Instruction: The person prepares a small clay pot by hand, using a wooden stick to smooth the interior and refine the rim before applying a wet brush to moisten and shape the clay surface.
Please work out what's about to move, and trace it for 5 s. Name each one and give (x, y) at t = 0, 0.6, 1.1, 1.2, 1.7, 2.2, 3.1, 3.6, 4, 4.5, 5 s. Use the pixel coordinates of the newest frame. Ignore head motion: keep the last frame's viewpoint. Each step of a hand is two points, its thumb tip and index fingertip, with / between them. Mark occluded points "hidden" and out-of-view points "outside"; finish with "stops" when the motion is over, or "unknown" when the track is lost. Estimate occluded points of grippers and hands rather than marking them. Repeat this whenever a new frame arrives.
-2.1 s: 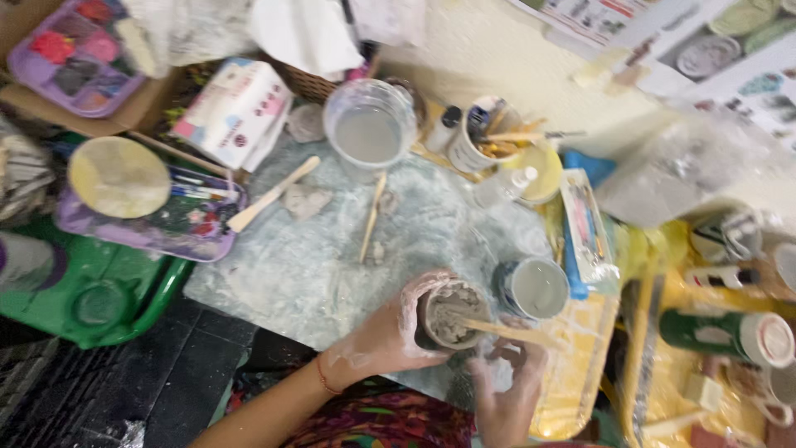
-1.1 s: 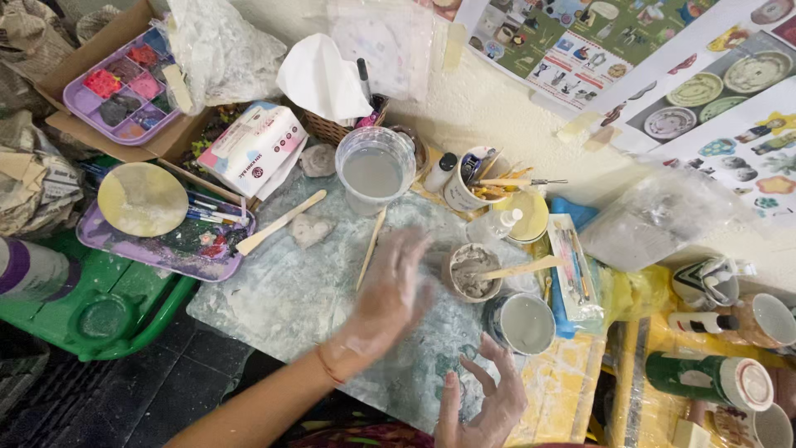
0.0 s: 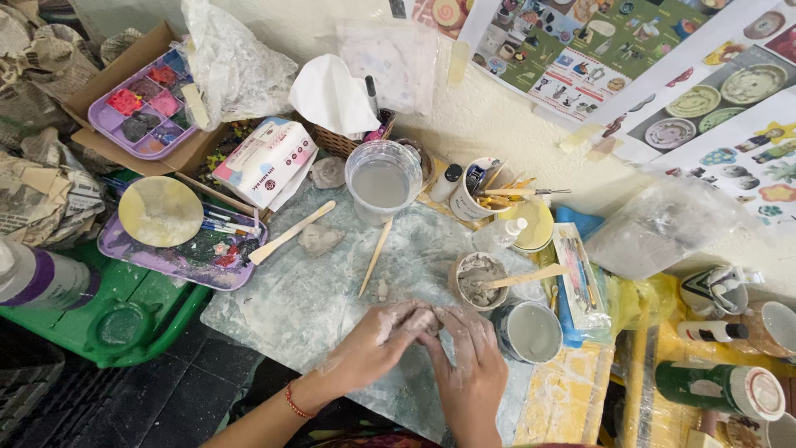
small gray clay lump: (424, 320) (398, 241) (401, 244) stops
gray clay scrap: hidden hidden hidden (431, 210) (439, 303) (451, 316) (454, 365) (458, 349) (452, 346) (463, 346) (470, 355)
left hand: (428, 319)/(438, 318) (392, 274)/(402, 230) (398, 288)/(401, 257) (400, 284)/(401, 251) (434, 308)/(440, 292) (445, 313)/(450, 314) (455, 358)/(446, 364) (454, 344)/(449, 352) (448, 343)/(432, 363) (456, 347)/(463, 338) (452, 378)/(456, 347)
right hand: (423, 334)/(441, 308) (442, 251)/(450, 228) (417, 205)/(422, 198) (426, 210)/(429, 198) (440, 317)/(456, 298) (457, 340)/(470, 324) (450, 375)/(452, 361) (466, 358)/(458, 348) (449, 357)/(455, 351) (469, 357)/(466, 332) (449, 352)/(470, 325)

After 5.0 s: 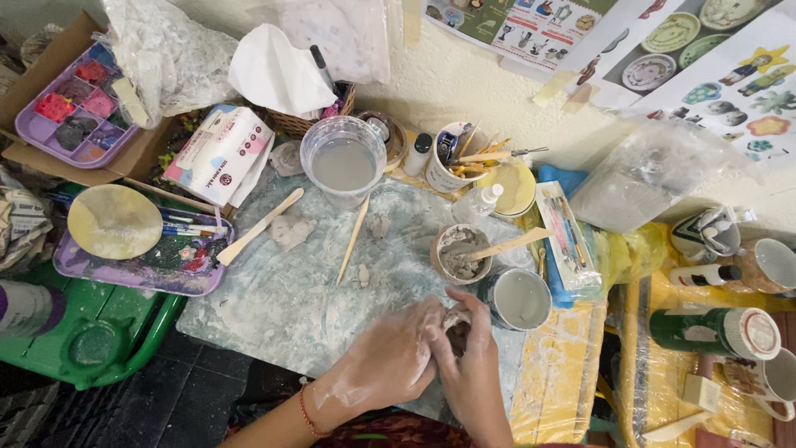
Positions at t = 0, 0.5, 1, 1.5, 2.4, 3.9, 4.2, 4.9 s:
small brown pot of clay: (461, 254) (461, 254) (466, 255) (431, 316) (430, 327) stops
flat wooden stirring stick: (507, 244) (507, 244) (509, 242) (500, 328) (445, 329) (448, 332) stops
large gray clay lump: (291, 230) (291, 230) (291, 230) (291, 230) (291, 230) (291, 230) (291, 230) (310, 260)
left hand: (438, 353)/(439, 322) (426, 299)/(419, 246) (473, 291)/(436, 207) (439, 363)/(427, 282) (431, 377)/(423, 292) (437, 373)/(425, 292) (433, 371)/(416, 283) (324, 267)/(327, 245)
right hand: (434, 327)/(454, 296) (485, 277)/(482, 248) (503, 240)/(511, 234) (525, 323)/(513, 324) (459, 333)/(460, 333) (446, 355)/(457, 342) (452, 340)/(458, 329) (374, 355)/(385, 329)

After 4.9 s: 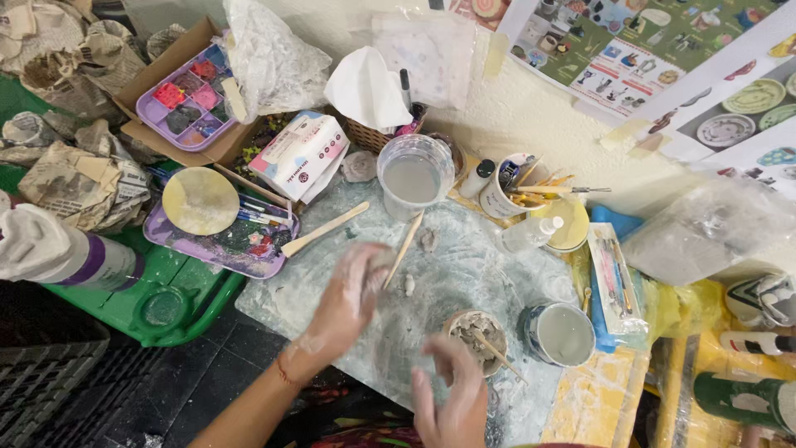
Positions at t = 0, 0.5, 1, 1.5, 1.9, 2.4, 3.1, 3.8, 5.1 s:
large gray clay lump: (371, 265) (451, 389) (454, 407) (436, 409) (430, 355) (412, 319) (415, 354) (408, 342) (464, 388)
left hand: (383, 274)/(390, 254) (451, 361)/(454, 379) (450, 370)/(449, 391) (439, 363)/(440, 400) (425, 345)/(437, 344) (404, 328)/(418, 301) (427, 383)/(440, 352) (418, 356)/(435, 337) (461, 373)/(463, 337)
right hand: (418, 366)/(432, 344) (402, 393)/(460, 356) (425, 391)/(452, 378) (458, 393)/(460, 421) (487, 372)/(491, 380) (422, 430)/(421, 402) (421, 422)/(402, 401) (405, 423)/(404, 409) (441, 386)/(468, 376)

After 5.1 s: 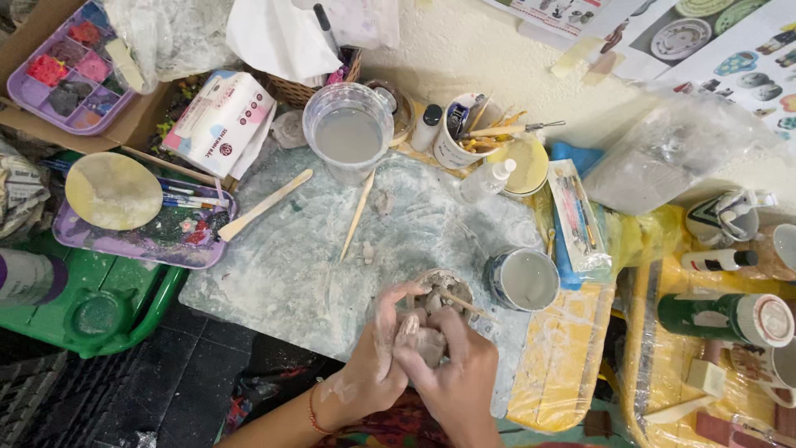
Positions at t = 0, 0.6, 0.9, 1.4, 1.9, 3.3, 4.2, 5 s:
large gray clay lump: (423, 342) (421, 323) (376, 257) (338, 221) (429, 276) (454, 336) (464, 347) (451, 307)
left hand: (417, 328)/(417, 291) (415, 290)/(436, 287) (392, 276)/(391, 251) (354, 238)/(361, 209) (427, 294)/(433, 261) (461, 344)/(454, 323) (455, 360)/(465, 338) (451, 315)/(436, 299)
right hand: (401, 343)/(428, 329) (507, 341)/(477, 345) (461, 327)/(477, 328) (455, 324)/(465, 304) (477, 310)/(481, 298) (479, 328)/(467, 349) (464, 352)/(466, 334) (476, 323)/(485, 303)

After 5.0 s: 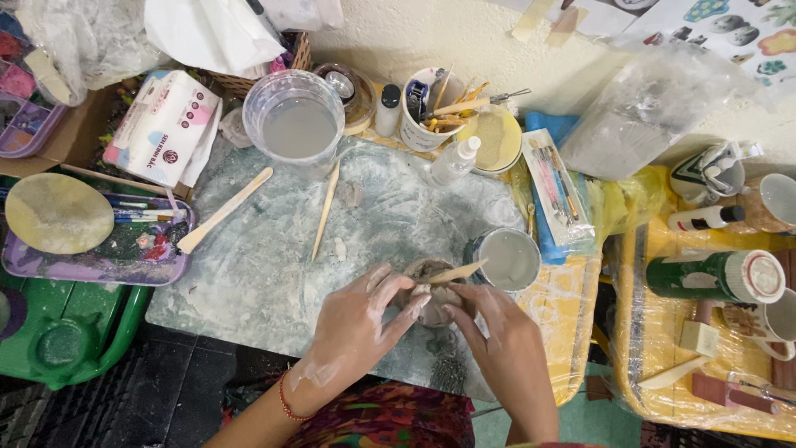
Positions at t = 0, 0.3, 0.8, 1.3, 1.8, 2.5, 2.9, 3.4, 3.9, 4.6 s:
flat wooden stirring stick: (454, 273) (454, 273) (459, 283) (490, 294) (486, 323) (464, 303) (454, 304) (454, 308) (456, 308) (464, 313)
left hand: (423, 305)/(407, 290) (429, 321)/(402, 256) (444, 335)/(410, 245) (444, 336)/(408, 243) (445, 335)/(406, 242) (445, 333)/(413, 243) (445, 334)/(413, 245) (446, 330)/(415, 249) (446, 331)/(419, 253) (444, 330)/(415, 248)
right hand: (450, 310)/(458, 288) (451, 291)/(471, 245) (462, 283)/(461, 278) (495, 294)/(504, 291) (493, 314)/(499, 314) (570, 318)/(533, 337) (540, 312)/(508, 334) (547, 314)/(515, 341) (553, 318)/(516, 344) (578, 322)/(535, 345)

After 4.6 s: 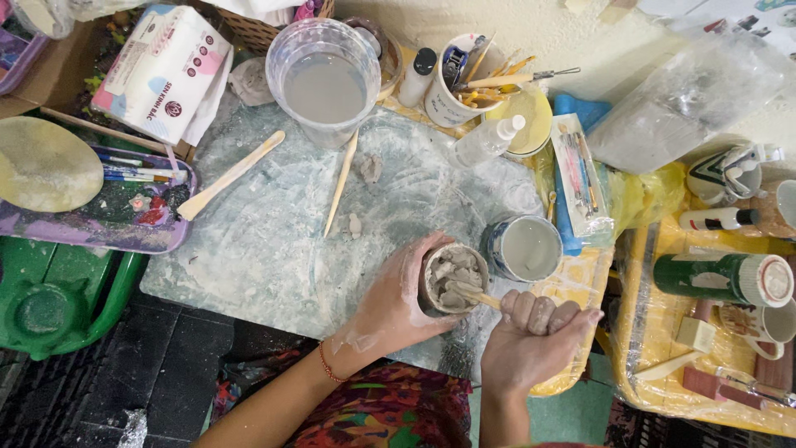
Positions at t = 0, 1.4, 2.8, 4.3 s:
flat wooden stirring stick: (483, 299) (467, 287) (460, 308) (478, 287)
left hand: (465, 317)/(443, 230) (463, 320)/(441, 230) (456, 320)/(446, 246) (461, 317)/(448, 246)
right hand: (605, 316)/(557, 337) (503, 299)/(502, 326) (437, 391)/(452, 377) (572, 317)/(541, 340)

